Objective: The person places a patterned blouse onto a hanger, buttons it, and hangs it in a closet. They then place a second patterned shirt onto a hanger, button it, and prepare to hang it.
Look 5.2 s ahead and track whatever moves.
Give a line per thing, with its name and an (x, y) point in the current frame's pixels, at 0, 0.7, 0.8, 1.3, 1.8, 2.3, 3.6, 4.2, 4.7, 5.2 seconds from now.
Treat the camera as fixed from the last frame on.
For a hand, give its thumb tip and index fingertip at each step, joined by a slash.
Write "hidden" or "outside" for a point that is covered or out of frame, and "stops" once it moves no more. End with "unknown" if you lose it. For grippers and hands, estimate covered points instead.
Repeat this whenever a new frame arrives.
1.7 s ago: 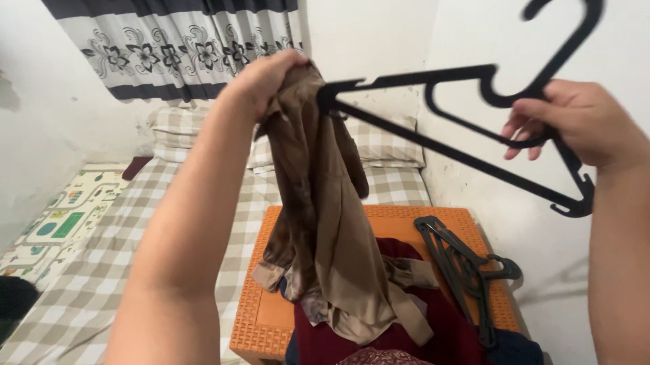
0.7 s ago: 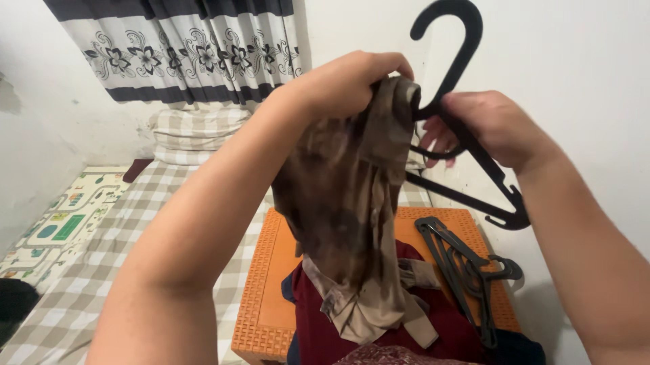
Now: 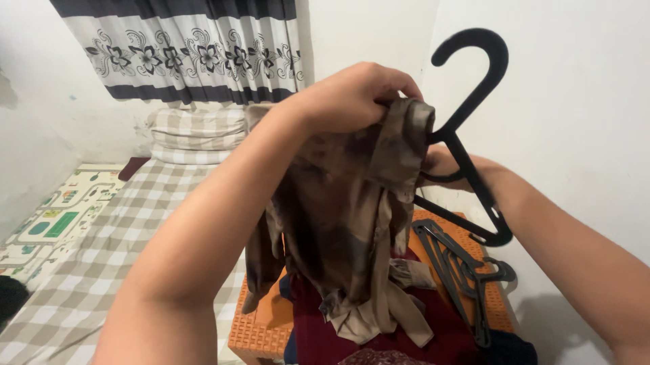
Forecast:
brown patterned satin blouse: (340, 218) (365, 193) (361, 187) (353, 196) (368, 211) (372, 185) (365, 314) (351, 322) stops
black plastic hanger: (435, 165) (373, 113) (368, 103) (404, 104) (404, 126) (420, 86) (355, 265) (360, 286) stops
left hand: (387, 114)/(417, 102) (318, 87)/(333, 78) (315, 81)/(326, 75) (353, 82)/(371, 69) (326, 120)/(337, 112) (329, 76)/(335, 69) (327, 289)/(330, 284) (341, 309)/(343, 303) (342, 307)/(344, 303) (353, 303)/(351, 300)
right hand: (404, 171)/(392, 171) (502, 59)/(517, 63) (495, 56)/(511, 61) (432, 52)/(435, 36) (442, 49)/(434, 63) (488, 1)/(481, 5) (397, 267)/(413, 267) (373, 296)/(373, 291) (359, 314)/(359, 309) (359, 307)/(361, 303)

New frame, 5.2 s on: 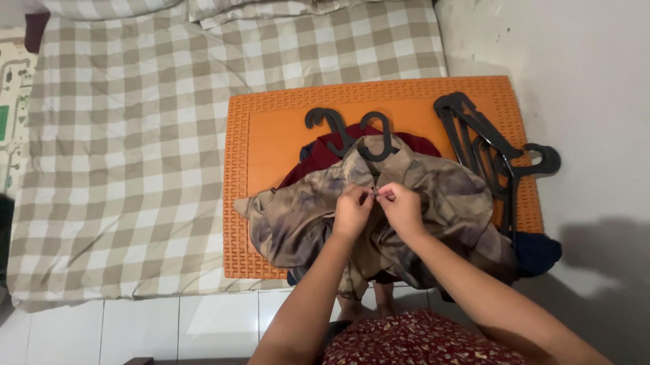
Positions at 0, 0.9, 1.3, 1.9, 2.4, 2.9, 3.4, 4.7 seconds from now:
left hand: (371, 196)/(369, 191) (374, 199)/(374, 191) (374, 199)/(372, 190) (370, 197)/(374, 192) (354, 199)/(354, 190) (343, 208)/(339, 191) (344, 225)/(345, 222) (371, 217)/(370, 213)
right hand: (378, 196)/(380, 192) (380, 195)/(384, 186) (379, 196)/(379, 180) (378, 196)/(379, 191) (382, 184)/(387, 182) (377, 221)/(390, 212) (396, 220)/(399, 217) (390, 224)/(390, 219)

